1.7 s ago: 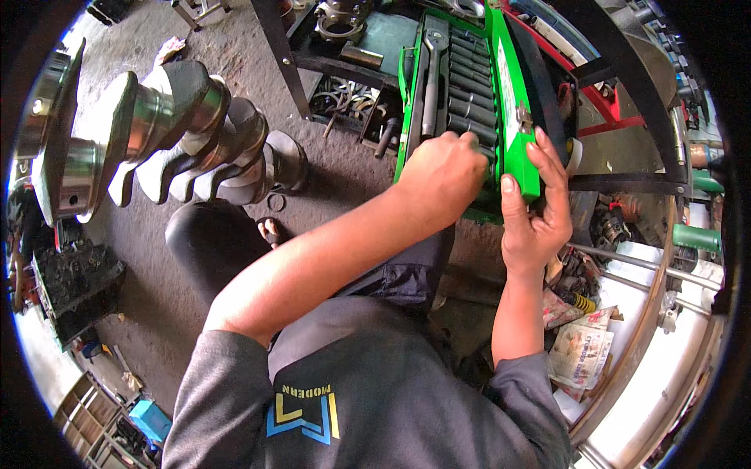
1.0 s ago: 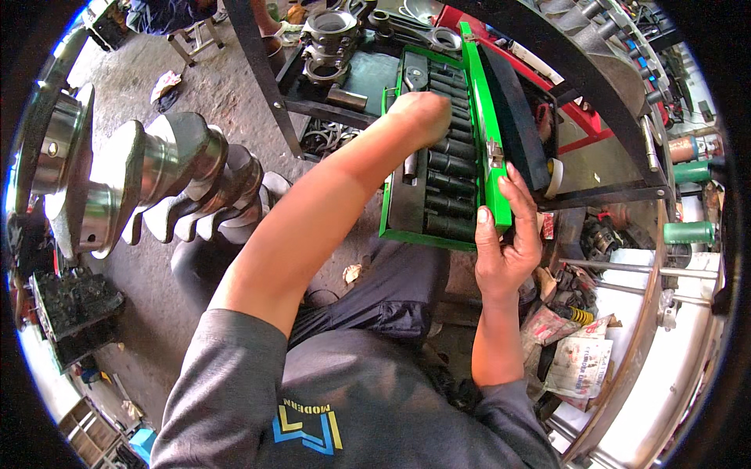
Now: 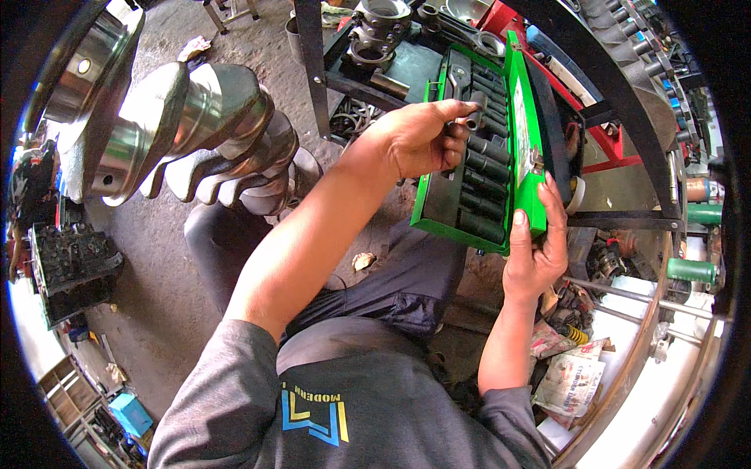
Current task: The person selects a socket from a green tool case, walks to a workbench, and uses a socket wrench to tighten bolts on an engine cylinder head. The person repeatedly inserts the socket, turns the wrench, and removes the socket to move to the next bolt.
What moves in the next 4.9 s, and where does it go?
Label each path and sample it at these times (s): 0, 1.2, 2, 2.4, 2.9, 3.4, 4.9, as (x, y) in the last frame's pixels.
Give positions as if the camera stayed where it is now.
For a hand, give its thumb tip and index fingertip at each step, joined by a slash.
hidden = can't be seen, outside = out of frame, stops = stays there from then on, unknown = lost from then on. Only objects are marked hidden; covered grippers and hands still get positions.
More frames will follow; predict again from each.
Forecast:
black deep socket: (469, 122) (489, 126) stops
black deep socket: (489, 103) (489, 103) (487, 96) (485, 92) (485, 88) (436, 73) hidden
left hand: (469, 101)/(471, 112) (457, 104)/(455, 104) (511, 113)/(507, 109) (479, 108)/(487, 94) (485, 101)/(488, 83) (433, 92)/(426, 81) (498, 106)/(496, 102)
right hand: (518, 213)/(541, 186) (517, 220)/(542, 192) (533, 225)/(555, 198) (529, 223)/(553, 196) stops

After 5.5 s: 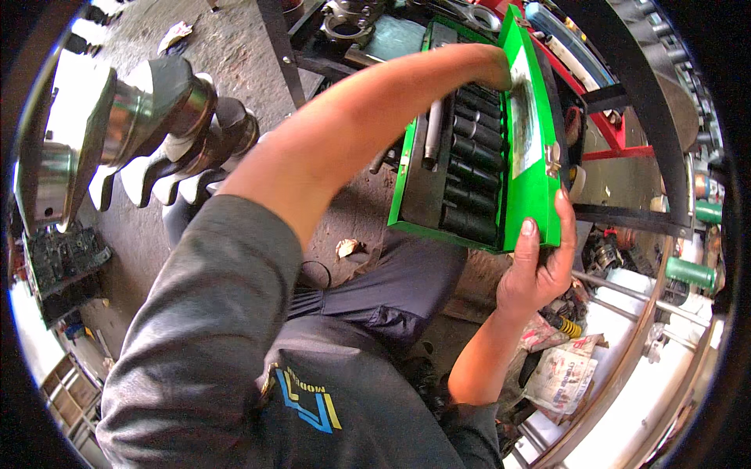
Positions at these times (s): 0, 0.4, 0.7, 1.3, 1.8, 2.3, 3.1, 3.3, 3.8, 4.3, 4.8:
left hand: (508, 93)/(498, 82) (462, 99)/(477, 83) (465, 91)/(480, 79) (481, 52)/(479, 34) (484, 86)/(476, 76) (479, 69)/(473, 67) (466, 79)/(468, 69) (461, 85)/(461, 76) (465, 89)/(460, 73) (489, 88)/(483, 80) (482, 86)/(477, 79)
right hand: (532, 222)/(558, 191) (523, 220)/(552, 191) (520, 220)/(553, 191) (516, 221)/(549, 192) (517, 222)/(551, 193) (520, 223)/(553, 193) (516, 223)/(552, 194) (518, 222)/(551, 192) (519, 223)/(552, 193) (522, 221)/(553, 192) (529, 220)/(559, 190)

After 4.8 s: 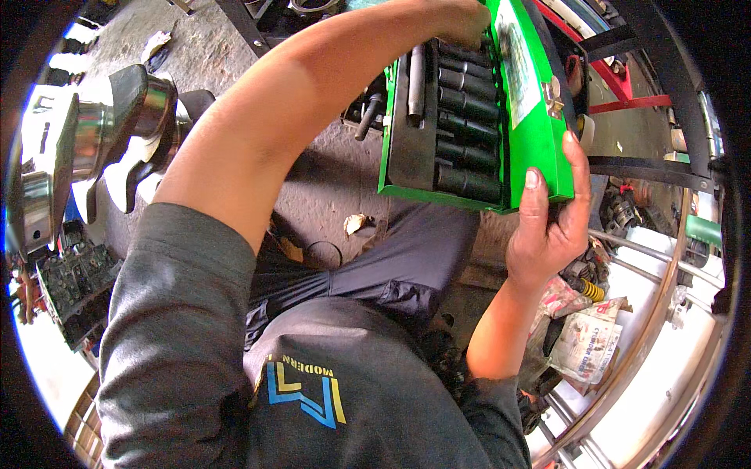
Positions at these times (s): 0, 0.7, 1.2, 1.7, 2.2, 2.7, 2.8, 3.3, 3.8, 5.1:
green metal socket case lid: (528, 91) (516, 84) (443, 76) stops
black deep socket: hidden (387, 13) (404, 167) (422, 198) (401, 258) (406, 258) (407, 259) (390, 230) (397, 165) hidden
small metal valve stem seal: hidden hidden hidden (314, 201) (335, 234) (350, 244) (351, 243) (340, 221) (355, 178) hidden
left hand: (471, 40)/(465, 34) outside (396, 199)/(388, 167) (306, 218)/(320, 156) (320, 251)/(338, 209) (349, 264)/(348, 225) (352, 260)/(352, 224) (339, 238)/(338, 213) (356, 184)/(356, 171) (100, 352)/(103, 352)
right hand: (538, 175)/(567, 137) (485, 169)/(533, 123) (384, 237)/(405, 153) (405, 225)/(417, 172) (406, 272)/(406, 246) (411, 271)/(408, 244) (409, 270)/(409, 244) (388, 256)/(387, 215) (384, 179)/(409, 160) unknown

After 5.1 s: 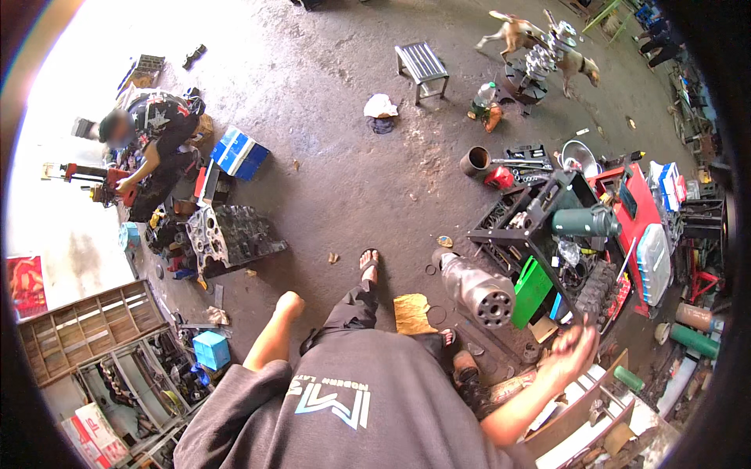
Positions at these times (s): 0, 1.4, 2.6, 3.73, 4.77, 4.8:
black deep socket: (586, 320) (344, 14) hidden outside outside outside
left hand: (295, 312)/(293, 311) (255, 115)/(254, 125) (202, 20)/(202, 21) outside outside outside
right hand: (594, 329)/(586, 320) (343, 13)/(348, 17) outside outside outside outside

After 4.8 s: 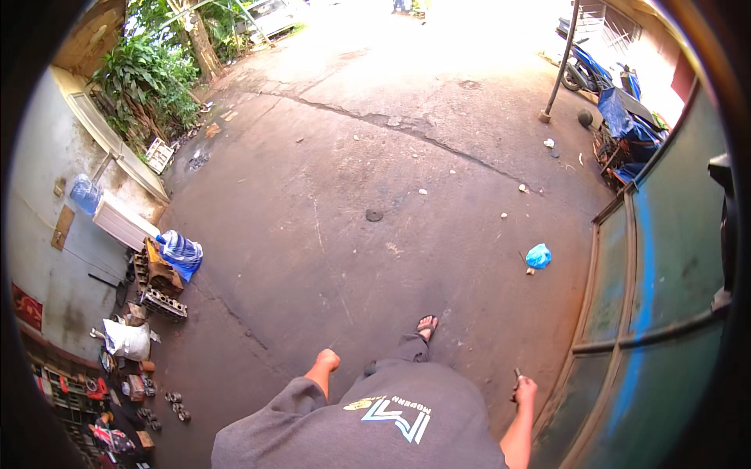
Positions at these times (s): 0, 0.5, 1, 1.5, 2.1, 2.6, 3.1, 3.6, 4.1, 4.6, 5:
black deep socket: (518, 375) (565, 287) (586, 221) (594, 178) (626, 121) (666, 155) (701, 208) (714, 236) (722, 269) hidden hidden
small metal valve stem seal: hidden hidden hidden hidden hidden (678, 174) (704, 212) (712, 265) hidden hidden hidden
left hand: (333, 362)/(332, 362) (446, 220)/(441, 226) (463, 217)/(458, 222) (531, 133)/(528, 136) (624, 119)/(625, 122) (670, 157)/(668, 161) (704, 213)/(701, 213) (716, 236)/(713, 241) (723, 270)/(721, 271) (708, 278)/(707, 273) (718, 297)/(718, 294)
right hand: (521, 376)/(518, 377) (527, 338)/(527, 344) (587, 217)/(587, 222) (598, 179)/(598, 181) (628, 118)/(629, 122) (676, 170)/(676, 172) (703, 212)/(704, 214) (711, 265)/(712, 266) (682, 301)/(681, 303) unknown

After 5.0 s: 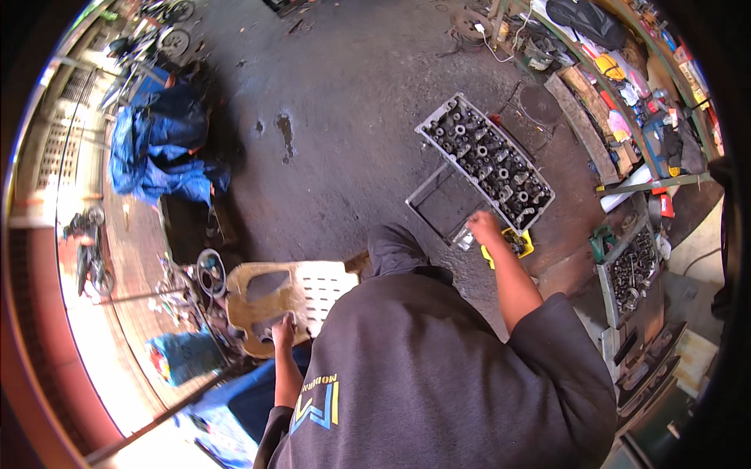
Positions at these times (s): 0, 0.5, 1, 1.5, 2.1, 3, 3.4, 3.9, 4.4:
black deep socket: (328, 252) (290, 97) outside (462, 24) (545, 94) (566, 202) (566, 197) (540, 238) (540, 235)
small metal valve stem seal: hidden hidden hidden hidden hidden (517, 212) (523, 183) hidden hidden
left hand: (288, 314)/(291, 324) (292, 83)/(295, 97) outside (488, 47)/(492, 50) (548, 84)/(546, 92) (563, 205)/(567, 206) (562, 198)/(566, 200) (536, 237)/(536, 239) (535, 233)/(535, 234)
right hand: (466, 223)/(471, 223) (454, 190)/(454, 188) (459, 130)/(464, 129) (446, 123)/(443, 128) (445, 108)/(441, 110) (518, 209)/(514, 213) (528, 182)/(525, 186) (515, 202)/(515, 209) (514, 204)/(512, 209)

